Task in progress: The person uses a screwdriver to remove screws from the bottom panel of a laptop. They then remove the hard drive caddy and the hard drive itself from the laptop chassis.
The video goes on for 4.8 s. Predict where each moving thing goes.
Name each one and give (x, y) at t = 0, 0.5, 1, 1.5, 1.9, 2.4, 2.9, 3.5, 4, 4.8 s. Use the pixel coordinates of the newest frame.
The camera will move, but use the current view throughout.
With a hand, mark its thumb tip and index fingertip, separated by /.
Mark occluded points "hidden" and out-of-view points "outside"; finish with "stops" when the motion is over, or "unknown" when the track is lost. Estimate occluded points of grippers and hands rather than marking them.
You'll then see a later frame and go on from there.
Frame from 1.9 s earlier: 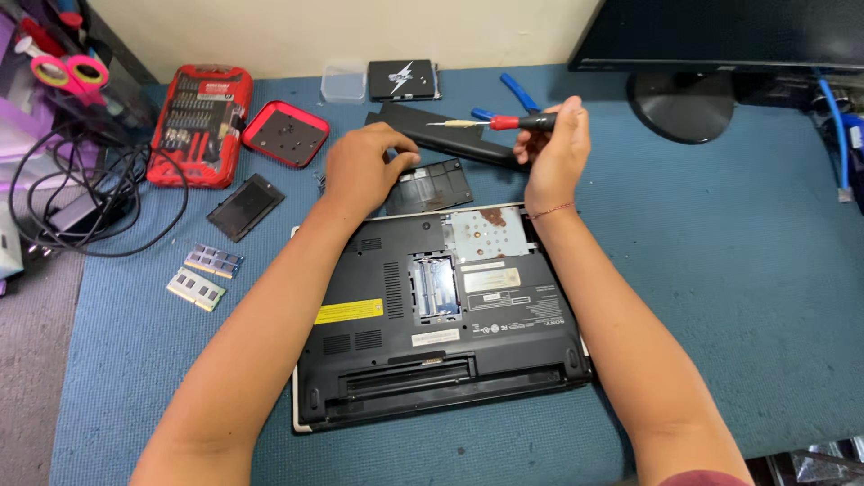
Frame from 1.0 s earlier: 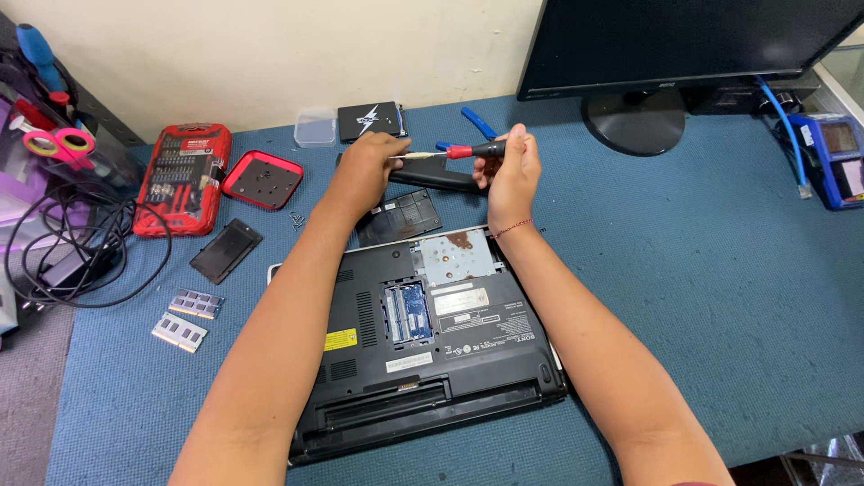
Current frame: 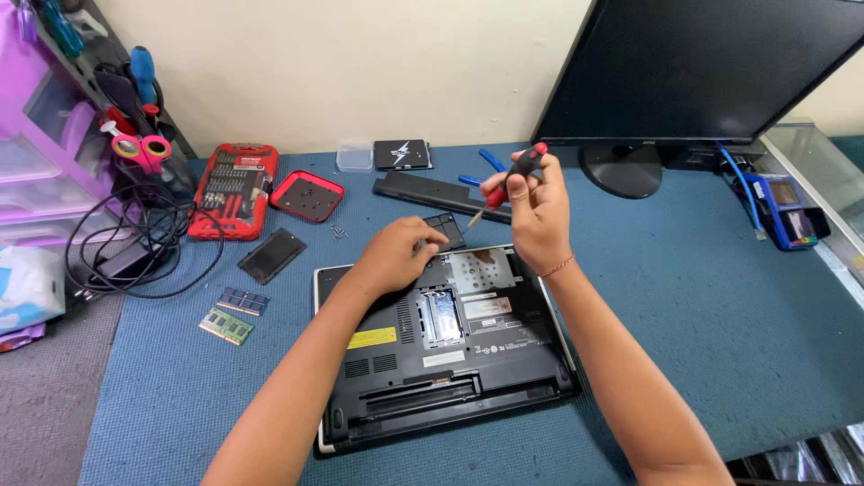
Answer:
red and black screwdriver: (505, 189) (499, 193) (477, 212) (476, 215) (477, 215) (476, 215) (469, 220) (464, 217) (459, 213) (457, 207)
left hand: (433, 244)/(442, 237) (431, 248)/(433, 254) (429, 246)/(431, 251) (430, 245)/(430, 250) (430, 245)/(431, 247) (430, 245)/(431, 248) (431, 244)/(430, 250) (430, 245)/(430, 251) (434, 215)/(443, 198) (462, 194)/(476, 186)
right hand: (523, 174)/(518, 157) (505, 192)/(510, 173) (478, 215)/(485, 193) (477, 219)/(485, 194) (479, 219)/(487, 193) (477, 219)/(486, 195) (451, 228)/(480, 205) (450, 227)/(473, 207) (456, 217)/(445, 200) (464, 227)/(449, 217)

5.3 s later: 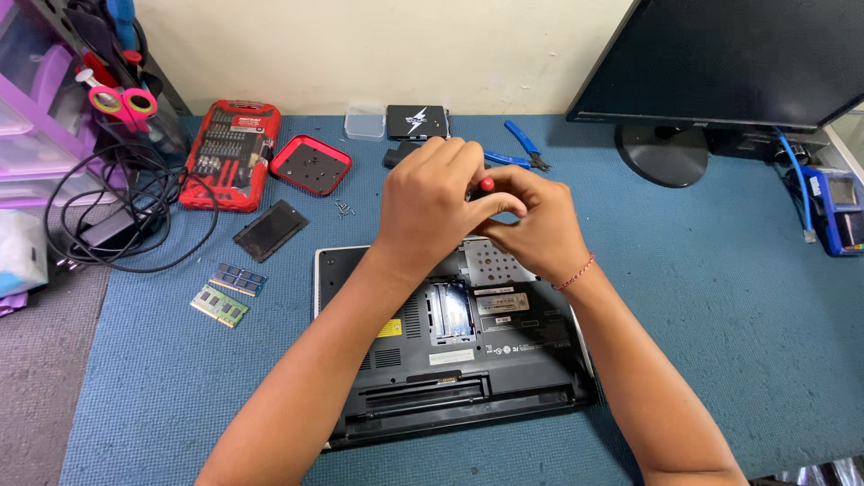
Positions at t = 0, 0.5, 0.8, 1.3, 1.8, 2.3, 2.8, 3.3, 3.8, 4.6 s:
red and black screwdriver: (479, 192) (481, 192) (475, 204) (476, 200) (472, 204) (472, 204) (469, 201) (463, 199) (466, 210) (540, 149)
left hand: (521, 196)/(476, 186) (483, 186)/(508, 181) (497, 192)/(494, 185) (517, 202)/(499, 148) (492, 188)/(500, 177) (516, 214)/(493, 170) (503, 201)/(490, 181) (507, 211)/(491, 161) (481, 193)/(483, 186) (436, 198)/(446, 181)
right hand: (470, 220)/(475, 187) (469, 215)/(463, 211) (447, 241)/(449, 180) (457, 221)/(464, 191) (459, 236)/(450, 193) (469, 218)/(464, 194) (454, 228)/(449, 210) (446, 226)/(455, 187) (444, 239)/(446, 190) (535, 163)/(544, 115)

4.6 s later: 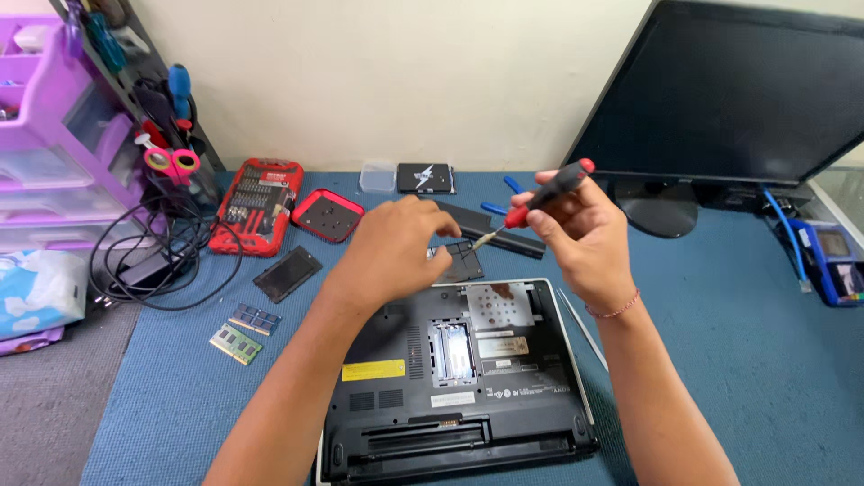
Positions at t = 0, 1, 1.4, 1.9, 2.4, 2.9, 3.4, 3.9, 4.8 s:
red and black screwdriver: (531, 205) (554, 217) (537, 223) (459, 202) stops
hard drive in metal caddy: (501, 306) (501, 306) (501, 306) (501, 306) (501, 306) (501, 306) (497, 302) (495, 307) (483, 291)
left hand: (439, 246)/(448, 232) (477, 231)/(482, 227) (485, 242)/(486, 232) (436, 217)/(432, 215) (436, 221)/(432, 219) (435, 222)/(432, 220) stops
right hand: (527, 217)/(533, 177) (552, 226)/(580, 202) (531, 228)/(561, 206) (461, 290)/(465, 268) (459, 296)/(467, 277) (459, 297)/(473, 278) (491, 290)/(467, 292) (483, 284)/(473, 296) (474, 297)/(472, 291)

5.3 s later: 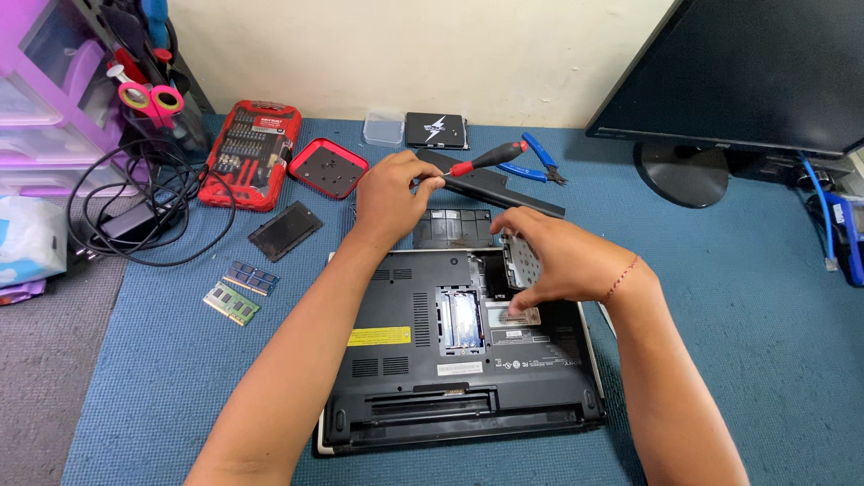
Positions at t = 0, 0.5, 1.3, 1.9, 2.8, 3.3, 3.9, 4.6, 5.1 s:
red and black screwdriver: (473, 165) (472, 165) (472, 165) (469, 176) (468, 180) (480, 190) (515, 200) (518, 186) (541, 178)
hard drive in metal caddy: (521, 262) (560, 210) (620, 203) (715, 234) (660, 243) (670, 257) stops
left hand: (441, 180)/(439, 177) (442, 181)/(440, 178) (439, 180)/(440, 181) (440, 187)/(440, 186) (440, 192)/(440, 190) (448, 199)/(447, 195) (475, 217)/(478, 217) (486, 214)/(484, 223) (502, 213)/(499, 221)
right hand: (511, 322)/(498, 228) (546, 251)/(566, 144) (688, 201)/(637, 122) (787, 216)/(725, 176) (615, 252)/(648, 210) (594, 248)/(608, 223) (561, 330)/(562, 235) (569, 324)/(580, 235) (579, 335)/(593, 242)

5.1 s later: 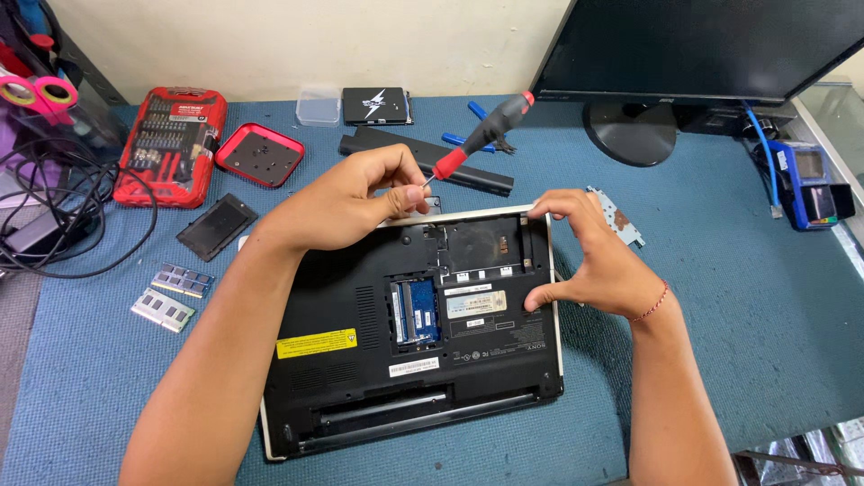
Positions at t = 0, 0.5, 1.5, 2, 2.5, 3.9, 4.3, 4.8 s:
red and black screwdriver: (463, 151) (470, 152) (458, 171) (447, 161) (382, 142) (428, 147) (509, 209) (515, 198)
black ribbed drive bay cover: (413, 211) (413, 211) (413, 211) (413, 211) (402, 214) (401, 209) (384, 206) (384, 206)
left hand: (425, 192)/(426, 201) (428, 192)/(426, 205) (424, 202)/(424, 210) (413, 197)/(415, 204) (388, 196)/(365, 184) (413, 174)/(393, 192) (462, 230)/(461, 222) (461, 206)/(455, 203)
right hand: (522, 310)/(529, 214) (528, 314)/(532, 206) (514, 303)/(514, 215) (513, 308)/(512, 220) (511, 308)/(511, 221) (515, 307)/(515, 226) (530, 204)/(519, 197) (539, 196)/(521, 191)

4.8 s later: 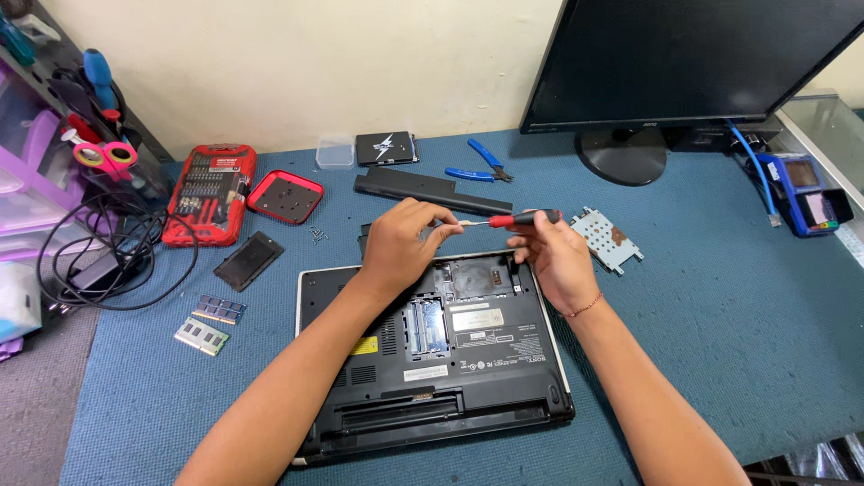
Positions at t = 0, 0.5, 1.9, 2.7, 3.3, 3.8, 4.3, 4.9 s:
red and black screwdriver: (510, 220) (555, 225) (621, 224) (623, 214) (519, 246) (488, 225) (484, 228) (467, 222)
left hand: (460, 228)/(455, 226) (479, 240)/(470, 242) (506, 275)/(486, 269) (498, 260)/(483, 260) (432, 252)/(437, 243) (431, 249)/(434, 243) (430, 247)/(433, 243) (445, 222)/(455, 205)
right hand: (534, 217)/(518, 214) (592, 210)/(572, 208) (611, 233)/(617, 235) (626, 207)/(604, 200) (519, 242)/(524, 227) (487, 226)/(491, 206) (478, 228)/(487, 208) (453, 232)/(471, 224)

